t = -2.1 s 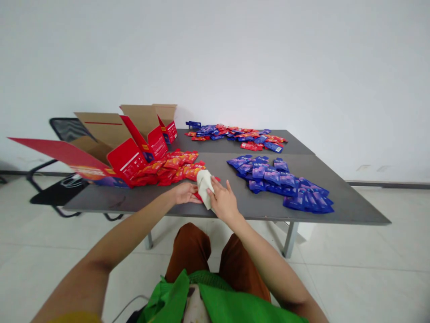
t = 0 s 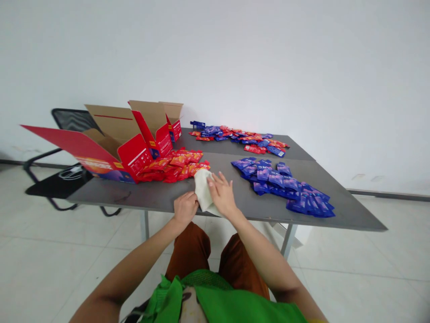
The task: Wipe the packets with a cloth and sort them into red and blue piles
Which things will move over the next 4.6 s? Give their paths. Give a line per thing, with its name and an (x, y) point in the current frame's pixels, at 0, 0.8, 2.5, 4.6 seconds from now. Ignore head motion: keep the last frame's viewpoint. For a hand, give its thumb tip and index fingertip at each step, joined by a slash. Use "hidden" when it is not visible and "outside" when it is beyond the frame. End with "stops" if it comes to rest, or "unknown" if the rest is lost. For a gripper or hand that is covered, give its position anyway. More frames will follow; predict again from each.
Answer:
white cloth: (204, 191) (213, 193) (230, 197) (235, 197)
left hand: (197, 201)/(200, 204) (197, 199)/(199, 203) (183, 142)/(182, 144) (212, 142)/(211, 140)
right hand: (210, 185)/(206, 180) (198, 199)/(202, 187) (221, 198)/(224, 192) (230, 200)/(232, 192)

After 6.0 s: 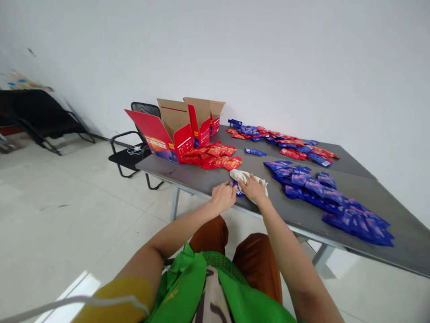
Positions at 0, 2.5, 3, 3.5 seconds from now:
white cloth: (247, 182) (236, 193) (241, 196) (253, 198)
blue packet: (237, 189) hidden hidden (252, 145)
left hand: (237, 190)/(235, 188) (231, 180)/(232, 186) unknown
right hand: (238, 181)/(241, 175) (240, 180)/(244, 175) (247, 187)/(247, 175) (257, 192)/(253, 180)

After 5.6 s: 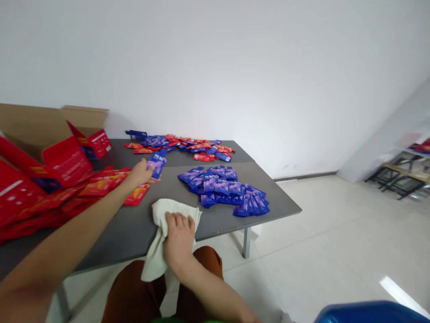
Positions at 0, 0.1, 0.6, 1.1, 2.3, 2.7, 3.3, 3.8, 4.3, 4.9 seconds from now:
white cloth: (166, 233) (164, 235) (153, 234) (159, 222) (157, 225) (155, 228) (165, 226) (181, 229) (172, 218) (157, 224)
blue packet: (156, 165) (158, 180) (139, 223) (132, 228) hidden hidden (151, 201) (140, 215) (144, 223) hidden
left hand: (157, 169)/(154, 168) (158, 178)/(157, 181) (137, 211)/(145, 212) (131, 209)/(146, 212) (134, 210)/(142, 207) (137, 211)/(143, 207) (145, 218)/(149, 213) (138, 224)/(139, 217) (134, 236)/(132, 231) (130, 245)/(130, 237)
right hand: (173, 226)/(166, 213) (171, 224)/(166, 210) (154, 215)/(158, 200) (142, 210)/(148, 199) (131, 218)/(135, 203) (132, 217)/(132, 206) (142, 249)/(135, 224) (173, 237)/(155, 229) (175, 203)/(173, 185) (133, 221)/(134, 208)

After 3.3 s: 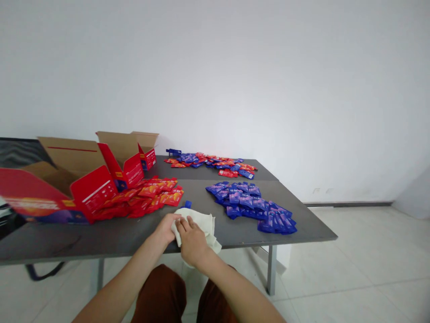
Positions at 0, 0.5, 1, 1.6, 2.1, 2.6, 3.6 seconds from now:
white cloth: (198, 229) (211, 233) (206, 220) (191, 226) (185, 234) (185, 230) (207, 240)
blue packet: (187, 205) (179, 216) (183, 222) hidden hidden hidden (177, 207)
left hand: (183, 219)/(186, 216) (177, 223)/(178, 217) (176, 232)/(175, 227) (173, 238)/(174, 231) (160, 239)/(165, 240) (158, 250)/(172, 238) (175, 210)/(174, 211)
right hand: (180, 246)/(176, 223) (204, 239)/(190, 230) (210, 207)/(208, 193) (174, 220)/(174, 210) (168, 237)/(167, 219) (172, 241)/(169, 224) (205, 220)/(207, 224)

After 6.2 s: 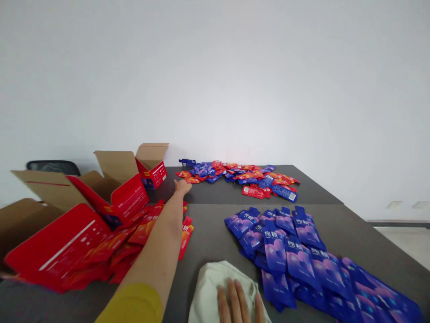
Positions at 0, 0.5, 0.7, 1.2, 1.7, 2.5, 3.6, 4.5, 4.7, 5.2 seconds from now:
white cloth: (222, 292) (224, 305) (225, 312) outside outside (197, 314) outside (235, 303) (229, 314) (211, 322)
red packet: (192, 180) (191, 179) (191, 178) (185, 277) hidden hidden (175, 297) (200, 310) (204, 322) outside

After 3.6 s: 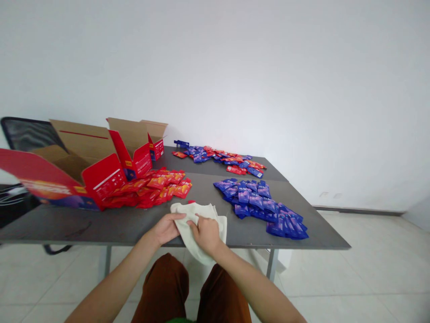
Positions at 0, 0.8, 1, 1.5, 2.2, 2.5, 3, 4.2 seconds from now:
white cloth: (200, 230) (221, 209) (219, 211) (211, 209) (185, 217) (188, 233) (183, 220) (217, 224)
red packet: (191, 203) (201, 215) (204, 220) (189, 223) (184, 211) (182, 207) hidden (151, 181)
left hand: (187, 216)/(195, 207) (195, 192)/(194, 195) (199, 199)/(192, 190) (181, 219)/(176, 210) (188, 230)/(186, 215) (193, 233)/(191, 215) (188, 233)/(188, 216) (141, 177)/(140, 173)
right hand: (190, 220)/(193, 219) (231, 195)/(229, 193) (225, 198)/(222, 196) (220, 200)/(213, 197) (182, 217)/(182, 207) (191, 237)/(187, 224) (181, 223)/(180, 214) (222, 221)/(223, 217)

